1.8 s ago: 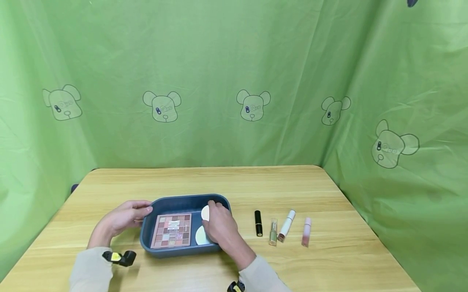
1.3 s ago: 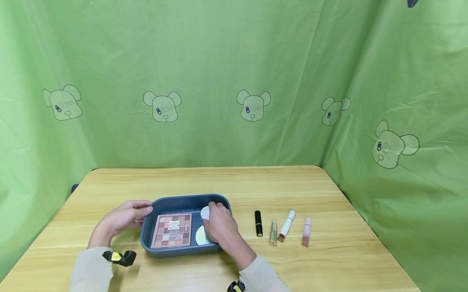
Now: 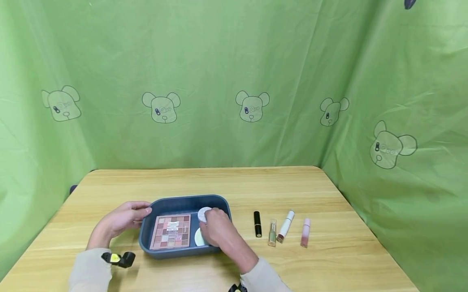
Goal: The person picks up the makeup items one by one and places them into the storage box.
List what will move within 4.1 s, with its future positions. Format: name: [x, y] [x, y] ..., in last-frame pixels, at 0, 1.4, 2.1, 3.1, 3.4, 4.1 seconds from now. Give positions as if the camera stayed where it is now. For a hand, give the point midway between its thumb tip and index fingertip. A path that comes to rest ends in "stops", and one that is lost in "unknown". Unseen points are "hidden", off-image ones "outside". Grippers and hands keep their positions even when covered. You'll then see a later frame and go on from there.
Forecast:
right hand: [216, 220] [208, 220] [207, 220] [211, 213] [213, 211] [224, 201]

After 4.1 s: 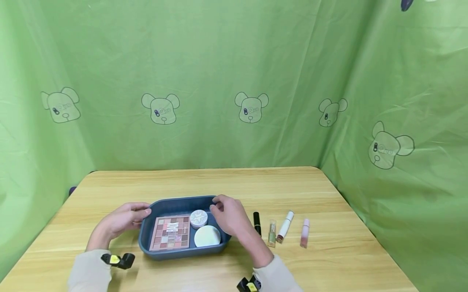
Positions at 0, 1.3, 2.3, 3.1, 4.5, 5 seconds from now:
right hand: [224, 202] [252, 190] [279, 190] [296, 195] [266, 212] [265, 220]

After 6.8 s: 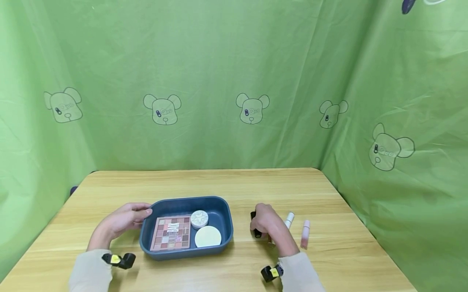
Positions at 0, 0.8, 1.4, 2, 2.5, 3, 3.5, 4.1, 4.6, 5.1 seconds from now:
black lipstick tube: [255, 225] [252, 214] [250, 213] [247, 211] [245, 209] [242, 208] [240, 206] [232, 205] [225, 207] [219, 209]
right hand: [267, 220] [262, 206] [260, 205] [257, 203] [256, 202] [252, 199] [251, 196] [243, 196] [235, 198] [228, 201]

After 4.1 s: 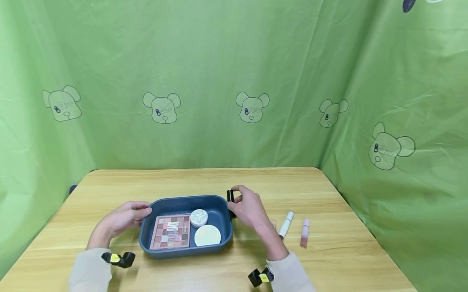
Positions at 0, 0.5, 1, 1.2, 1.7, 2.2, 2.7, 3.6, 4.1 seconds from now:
black lipstick tube: [232, 204] [224, 206] [218, 208] [217, 208] [215, 207] [215, 207] [212, 209] stops
right hand: [242, 195] [234, 197] [227, 200] [225, 200] [225, 198] [225, 200] [222, 204] [221, 206] [221, 208]

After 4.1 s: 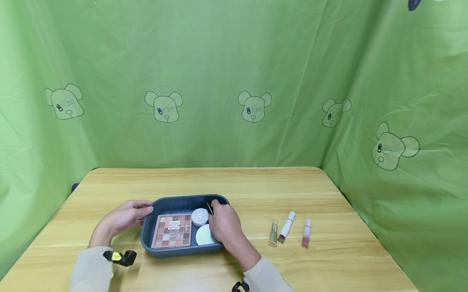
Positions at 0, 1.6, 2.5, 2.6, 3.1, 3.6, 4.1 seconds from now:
right hand: [222, 208] [223, 215] [222, 211] [222, 209] [226, 199] [234, 194] [239, 192]

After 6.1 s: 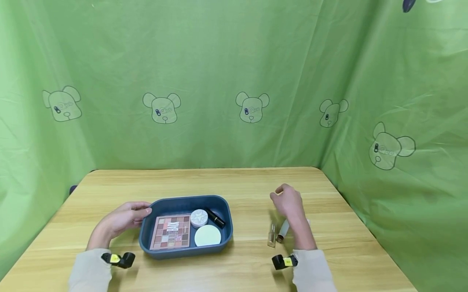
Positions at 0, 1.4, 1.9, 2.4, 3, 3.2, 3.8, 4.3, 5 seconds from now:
white lip gloss tube: [284, 230] [284, 230] [284, 230] [285, 228] [286, 228] [286, 228] [286, 228] [287, 225] [284, 217]
right hand: [285, 192] [298, 214] [296, 219] [296, 221] [298, 222] [298, 222] [299, 221] [301, 216] [297, 211]

